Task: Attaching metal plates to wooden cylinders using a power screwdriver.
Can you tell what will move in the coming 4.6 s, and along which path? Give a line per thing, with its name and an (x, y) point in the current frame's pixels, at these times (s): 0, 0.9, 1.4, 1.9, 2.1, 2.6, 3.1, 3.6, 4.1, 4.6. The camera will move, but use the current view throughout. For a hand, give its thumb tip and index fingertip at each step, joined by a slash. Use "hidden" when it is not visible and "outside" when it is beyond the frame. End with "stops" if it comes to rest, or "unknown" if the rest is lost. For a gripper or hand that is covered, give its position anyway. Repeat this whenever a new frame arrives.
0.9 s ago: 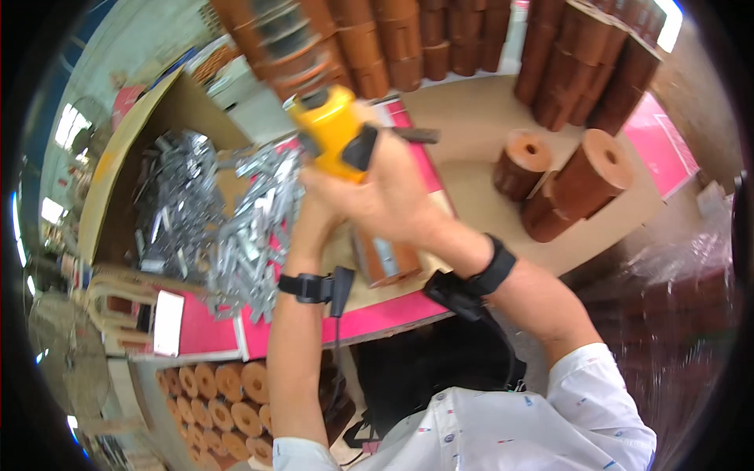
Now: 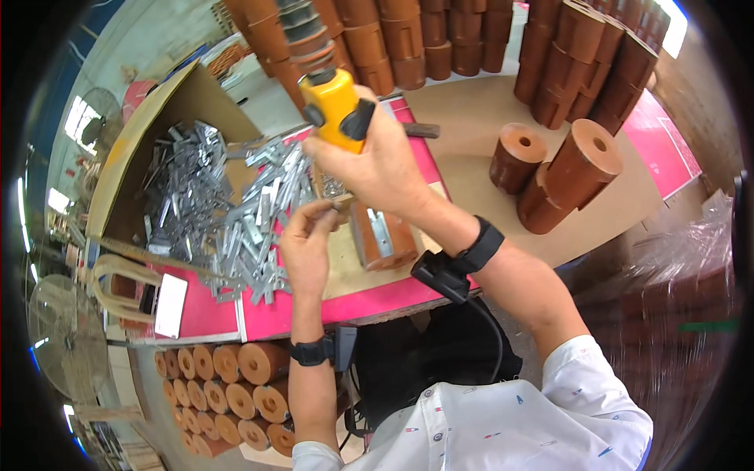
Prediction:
yellow power screwdriver: (337, 115) (347, 123) (343, 126) (343, 130) (340, 133) (339, 139) (346, 139) (333, 140) (457, 158) (440, 160)
left hand: (331, 211)/(332, 203) (375, 246)/(366, 226) (377, 241)/(369, 221) (377, 242)/(369, 225) (377, 243)/(369, 225) (404, 269)/(377, 207) (403, 268)/(371, 207) (395, 264)/(369, 206) (415, 263)/(405, 209) (386, 270)/(364, 203)
right hand: (307, 149)/(327, 97) (300, 159)/(316, 116) (297, 163)/(313, 108) (299, 170)/(319, 110) (299, 174)/(318, 113) (305, 177)/(315, 133) (308, 188)/(324, 122) (301, 177)/(317, 124) (416, 180)/(422, 145) (402, 183)/(405, 139)

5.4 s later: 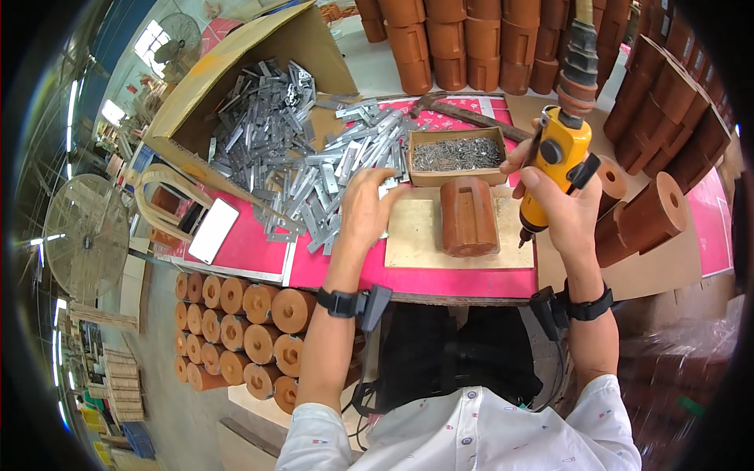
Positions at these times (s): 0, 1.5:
flat metal plate: (388, 185) (464, 211)
left hand: (415, 196)/(405, 171) (464, 245)/(478, 227)

